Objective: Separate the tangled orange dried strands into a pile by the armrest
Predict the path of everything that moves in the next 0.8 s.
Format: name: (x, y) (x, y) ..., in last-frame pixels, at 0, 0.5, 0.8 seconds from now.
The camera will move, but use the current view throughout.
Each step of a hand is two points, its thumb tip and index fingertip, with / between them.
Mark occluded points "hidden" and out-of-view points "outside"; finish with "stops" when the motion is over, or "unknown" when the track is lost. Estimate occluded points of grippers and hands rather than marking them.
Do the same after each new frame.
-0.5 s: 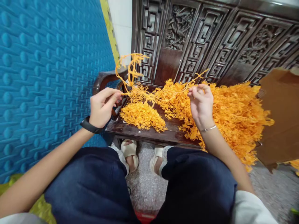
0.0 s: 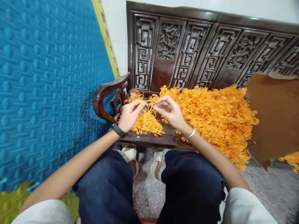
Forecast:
bare orange branching stem: (148, 105) (146, 106) (139, 95)
left hand: (146, 103)/(148, 107) (144, 101)/(146, 104) (132, 90)/(133, 91)
right hand: (156, 109)/(158, 104) (151, 128)/(147, 126) (145, 146)/(141, 145)

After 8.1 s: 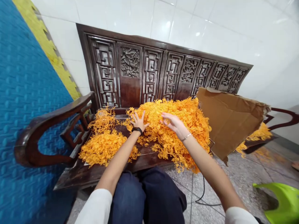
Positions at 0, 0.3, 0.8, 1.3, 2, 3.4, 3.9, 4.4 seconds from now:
tufted orange sprig: (154, 120) (156, 124) (153, 128) (150, 128) hidden (115, 126) (115, 145) (128, 151)
left hand: (149, 124)/(143, 112) (144, 119)/(143, 109) (144, 119)/(145, 109) (146, 121)/(144, 110) unknown
right hand: (161, 116)/(164, 114) (167, 127)/(170, 126) (161, 135)/(160, 137) (185, 137)/(185, 144) (198, 110)/(195, 110) unknown

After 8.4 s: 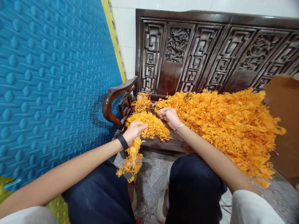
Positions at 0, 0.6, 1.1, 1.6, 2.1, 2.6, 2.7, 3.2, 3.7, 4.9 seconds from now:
tufted orange sprig: (133, 154) (135, 142) (139, 139) (140, 140) (141, 141) (137, 141) (139, 141) (140, 143) (134, 147) (139, 144)
left hand: (150, 123)/(146, 130) (143, 124)/(144, 123) (148, 124)/(148, 122) (147, 124)/(146, 127) (145, 122)/(143, 124) (144, 124)/(143, 118) (146, 125)/(145, 118) (153, 127)/(151, 131) (145, 128)/(146, 132) (150, 131)/(146, 133)
right hand: (160, 113)/(160, 114) (159, 126)/(157, 126) (148, 126)/(147, 123) (150, 124)/(148, 125) (151, 122)/(150, 121) (160, 125)/(161, 125) (160, 126)/(160, 125) (148, 124)/(148, 124) (163, 123)/(163, 123) (148, 126)/(149, 126)

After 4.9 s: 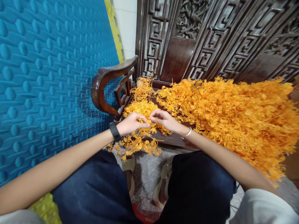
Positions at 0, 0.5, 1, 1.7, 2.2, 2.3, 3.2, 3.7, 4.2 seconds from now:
tufted orange sprig: (138, 141) (139, 146) (138, 144) (139, 145) (140, 144) (139, 145) (144, 142) (142, 139) (147, 139)
left hand: (151, 126)/(147, 127) (152, 129)/(148, 132) (151, 126)/(148, 130) (153, 128)/(147, 132) (153, 128)/(147, 132) (153, 128)/(147, 132) (152, 139)/(151, 133) (151, 128)/(148, 124) (160, 130)/(158, 126)
right hand: (150, 120)/(150, 120) (152, 121)/(153, 120) (152, 118)/(154, 117) (151, 125)/(153, 121) (154, 124)/(156, 121) (153, 124)/(155, 121) (165, 118)/(166, 116) (161, 117)/(158, 117) (156, 120)/(155, 119)

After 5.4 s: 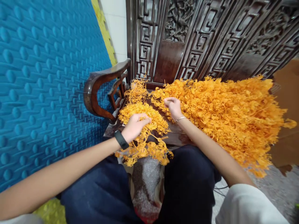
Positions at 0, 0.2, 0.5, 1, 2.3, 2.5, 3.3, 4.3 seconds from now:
tufted orange sprig: (144, 147) (141, 137) (137, 138) (137, 141) (135, 145) (134, 143) (137, 141) (132, 142)
left hand: (151, 120)/(150, 124) (147, 121)/(143, 125) (144, 121)/(139, 126) (143, 120)/(141, 124) (146, 125)/(144, 119) (148, 128)/(148, 125) (149, 120)/(148, 125) (143, 124)/(143, 124)
right hand: (163, 98)/(163, 99) (159, 111)/(160, 111) (160, 115)/(161, 114) (143, 123)/(147, 124) (148, 122)/(145, 114) (147, 127)/(145, 119) (150, 112)/(156, 107) (152, 116)/(152, 114)

